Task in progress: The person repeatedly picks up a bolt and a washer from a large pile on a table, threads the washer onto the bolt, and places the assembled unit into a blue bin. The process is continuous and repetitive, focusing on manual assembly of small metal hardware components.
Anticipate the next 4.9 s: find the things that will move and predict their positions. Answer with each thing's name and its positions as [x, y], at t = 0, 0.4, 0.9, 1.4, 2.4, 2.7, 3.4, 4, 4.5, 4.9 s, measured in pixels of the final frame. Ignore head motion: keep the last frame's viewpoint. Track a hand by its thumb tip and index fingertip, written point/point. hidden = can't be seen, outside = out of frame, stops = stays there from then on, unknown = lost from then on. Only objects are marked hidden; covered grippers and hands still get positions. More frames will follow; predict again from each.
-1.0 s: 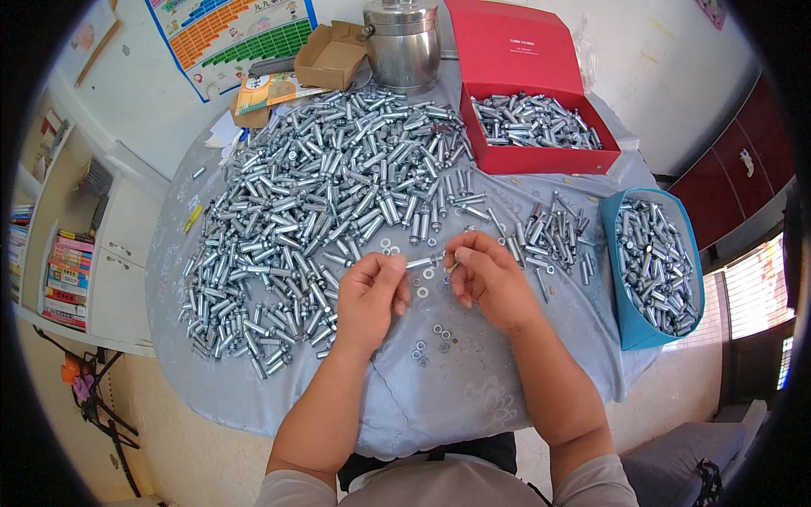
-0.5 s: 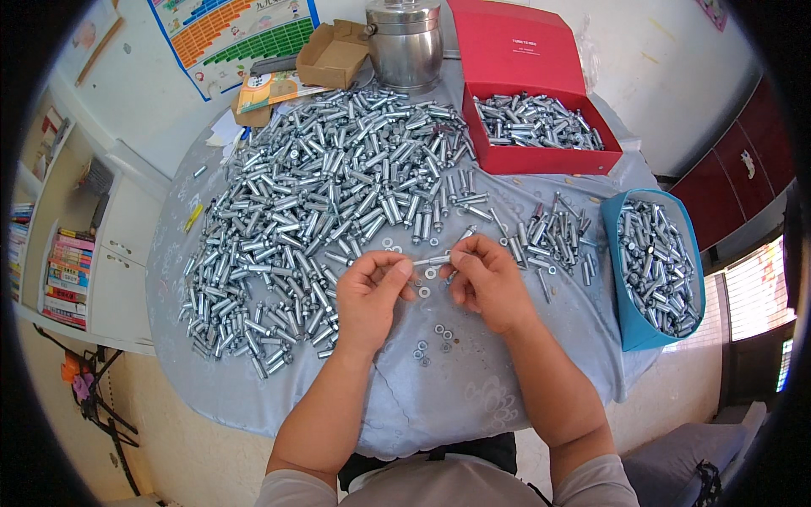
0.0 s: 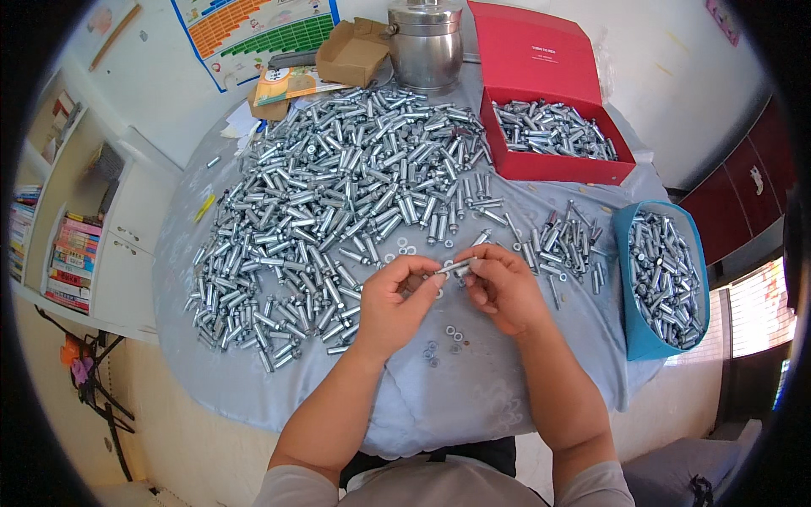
silver sleeve anchor bolt: [456, 266] [571, 218] hidden hidden hidden hidden hidden hidden hidden hidden
silver sleeve anchor bolt: hidden [394, 270] [397, 276] [435, 270] [442, 269] [445, 270] [446, 272] [446, 267] stops
left hand: [436, 281]/[436, 269] [357, 259]/[359, 242] [394, 281]/[396, 266] [426, 274]/[427, 259] [427, 272]/[432, 264] [430, 273]/[434, 262] [430, 277]/[436, 261] [429, 275]/[433, 261] [434, 278]/[435, 264] [423, 272]/[420, 262]
right hand: [477, 262]/[465, 257] [575, 224]/[574, 215] [559, 225]/[570, 209] [479, 252]/[469, 270] [466, 264]/[460, 263] [466, 264]/[460, 269] [466, 270]/[463, 265] [468, 264]/[461, 259] [474, 258]/[464, 255] [484, 250]/[477, 258]

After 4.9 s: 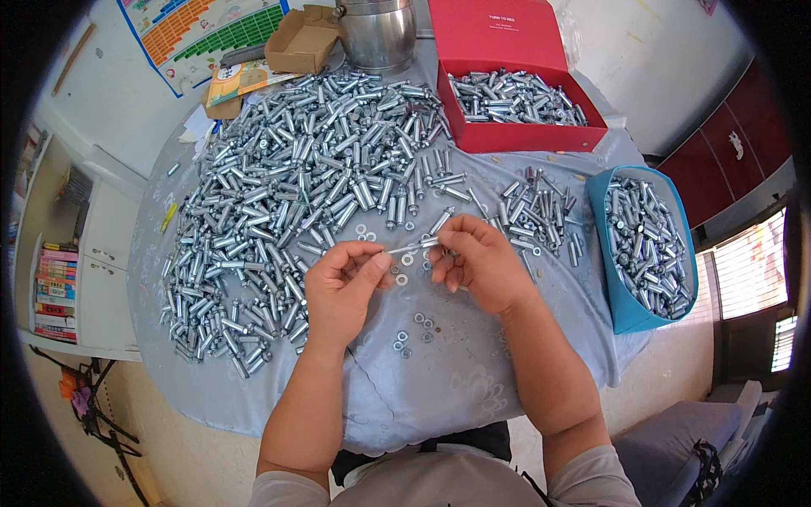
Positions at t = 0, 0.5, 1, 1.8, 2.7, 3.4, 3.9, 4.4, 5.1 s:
silver sleeve anchor bolt: [412, 247] [407, 258] [530, 205] hidden hidden hidden hidden hidden hidden
silver sleeve anchor bolt: [441, 221] [441, 221] [441, 221] [447, 211] [418, 247] [406, 243] stops
left hand: [383, 260]/[380, 249] [388, 261]/[385, 254] [368, 255]/[368, 243] [318, 300]/[324, 280] [395, 254]/[399, 241] [386, 243]/[392, 234] [380, 246]/[390, 248] [383, 248]/[390, 236] [386, 251]/[392, 237]
right hand: [447, 231]/[441, 239] [418, 266]/[417, 264] [518, 196]/[524, 195] [457, 221]/[458, 208] [433, 238]/[435, 251] [426, 243]/[423, 249] [420, 252]/[417, 247] [426, 246]/[422, 235] [426, 245]/[424, 233]

